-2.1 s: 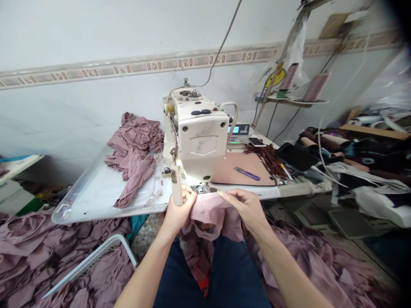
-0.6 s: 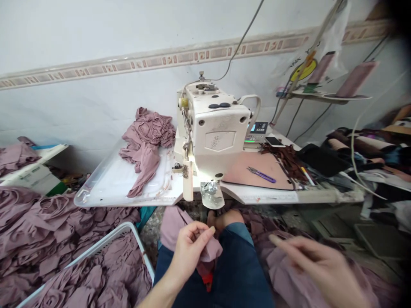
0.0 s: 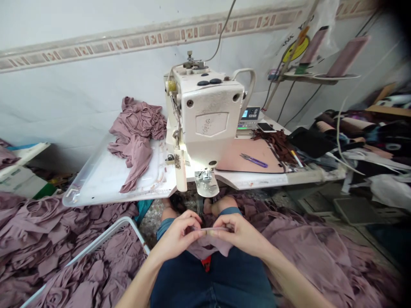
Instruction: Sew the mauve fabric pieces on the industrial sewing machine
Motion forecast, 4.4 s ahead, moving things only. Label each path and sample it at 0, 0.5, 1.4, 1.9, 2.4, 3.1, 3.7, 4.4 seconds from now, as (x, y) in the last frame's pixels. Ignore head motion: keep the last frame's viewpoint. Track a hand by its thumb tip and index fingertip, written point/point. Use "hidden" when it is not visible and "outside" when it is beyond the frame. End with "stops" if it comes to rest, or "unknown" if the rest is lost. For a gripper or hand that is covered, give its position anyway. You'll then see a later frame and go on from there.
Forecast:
mauve fabric piece: (207, 244) (214, 232) (210, 211) (212, 206) (193, 209) (225, 262) (225, 270) (217, 229)
left hand: (205, 232)/(201, 237) (201, 218)/(204, 217) (199, 185)/(193, 193) (200, 176)/(191, 184) (181, 188)/(179, 191) (219, 248)/(218, 237) (228, 274)/(220, 262) (198, 206)/(203, 212)
right hand: (210, 232)/(214, 236) (220, 216)/(225, 225) (223, 184)/(225, 190) (226, 181)/(227, 188) (203, 213)/(198, 219) (218, 265)/(236, 266) (227, 266)/(241, 271) (225, 206)/(225, 216)

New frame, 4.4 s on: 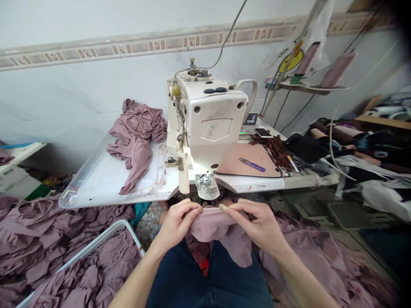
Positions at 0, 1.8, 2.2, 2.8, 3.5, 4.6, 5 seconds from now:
mauve fabric piece: (218, 231) (239, 220) (261, 231) (311, 254) stops
mauve fabric piece: (137, 163) (139, 169) (174, 227) (217, 257) (206, 232) (214, 208) (199, 209)
left hand: (198, 208)/(203, 214) (145, 187)/(146, 188) (204, 218)/(202, 217) (204, 239)/(198, 243) (196, 218)/(201, 222) (202, 178)/(194, 183) (184, 194)/(182, 196)
right hand: (226, 209)/(225, 218) (258, 225)/(263, 234) unknown

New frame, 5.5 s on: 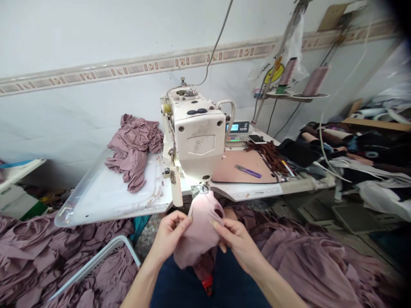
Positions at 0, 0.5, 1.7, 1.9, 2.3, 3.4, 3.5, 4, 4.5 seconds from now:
mauve fabric piece: (199, 229) (222, 288) (210, 223) (211, 219) (215, 225) (274, 261) (305, 261) stops
mauve fabric piece: (134, 171) (134, 171) (134, 171) (134, 171) (134, 171) (159, 205) (167, 218) (192, 254) (200, 266)
left hand: (191, 219)/(189, 227) (223, 281)/(215, 275) (196, 196)/(190, 201) (197, 190)/(191, 198) (169, 189)/(170, 189) (173, 218)/(176, 223) (189, 234)/(191, 244) (181, 227)/(181, 225) (196, 250)/(190, 255)
right hand: (213, 224)/(217, 237) (217, 281)/(231, 283) (216, 196)/(217, 204) (216, 191)/(216, 197) (233, 213)/(242, 228) (268, 234)/(270, 234) (238, 252)/(249, 266) (197, 264)/(198, 253) (202, 252)/(209, 258)

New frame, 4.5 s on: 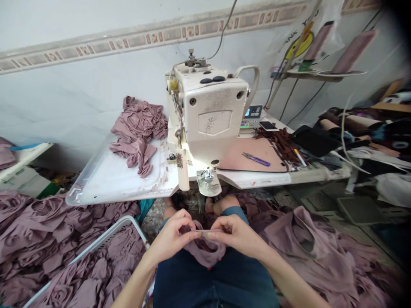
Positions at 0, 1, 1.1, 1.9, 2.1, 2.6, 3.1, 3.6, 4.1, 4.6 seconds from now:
mauve fabric piece: (204, 246) (208, 222) (209, 220) (215, 208) (209, 205) (198, 208) (224, 267) (213, 232) (217, 214) (221, 200)
left hand: (200, 232)/(194, 236) (198, 197)/(202, 204) (200, 194)/(202, 202) (201, 175)/(193, 180) (191, 188)/(187, 194) (185, 190)/(184, 197) (226, 272)/(219, 253) (204, 216)/(208, 211) (202, 192)/(197, 197) (204, 175)/(195, 180)
right hand: (207, 234)/(212, 240) (222, 195)/(224, 203) (222, 192)/(224, 201) (227, 179)/(228, 187) (232, 189)/(232, 194) (207, 206)/(208, 218) (220, 260)/(228, 270) (220, 214)/(225, 226) (224, 189)/(223, 196) (228, 176)/(226, 183)

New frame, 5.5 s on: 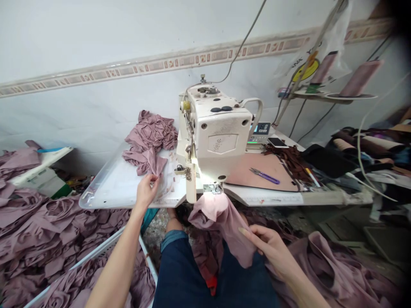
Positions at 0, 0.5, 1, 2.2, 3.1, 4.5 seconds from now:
mauve fabric piece: (223, 224) (291, 269) hidden (332, 282) stops
mauve fabric piece: (149, 164) (186, 239) (211, 251) (215, 251) (220, 240) (206, 219)
left hand: (160, 180)/(159, 182) (190, 227)/(189, 224) (196, 238)/(201, 227) (206, 232)/(211, 231) (207, 212)/(209, 220) (191, 199)/(188, 204)
right hand: (242, 230)/(246, 242) (293, 262)/(295, 262) unknown

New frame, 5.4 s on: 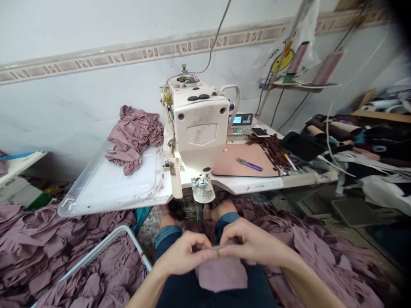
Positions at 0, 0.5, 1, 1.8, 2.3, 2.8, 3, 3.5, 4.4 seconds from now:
mauve fabric piece: (220, 269) (219, 235) (205, 222) (207, 209) (208, 220) (282, 252) (304, 259) stops
mauve fabric piece: (128, 158) (128, 158) (128, 158) (128, 158) (124, 160) (154, 213) (182, 244) (197, 258) (214, 237)
left hand: (218, 255)/(211, 261) (201, 218)/(206, 220) (198, 196)/(193, 204) (175, 179)/(175, 181) (132, 174)/(133, 173) (145, 196)/(142, 198) (179, 215)/(174, 217) (202, 237)/(196, 234) (204, 238)/(207, 223)
right hand: (218, 253)/(224, 260) (218, 216)/(222, 228) (215, 194)/(218, 203) (230, 201)/(238, 217) (232, 225)/(236, 236) (278, 222)/(285, 223) (220, 240)/(217, 229) (202, 259)/(196, 239) (223, 214)/(235, 224)

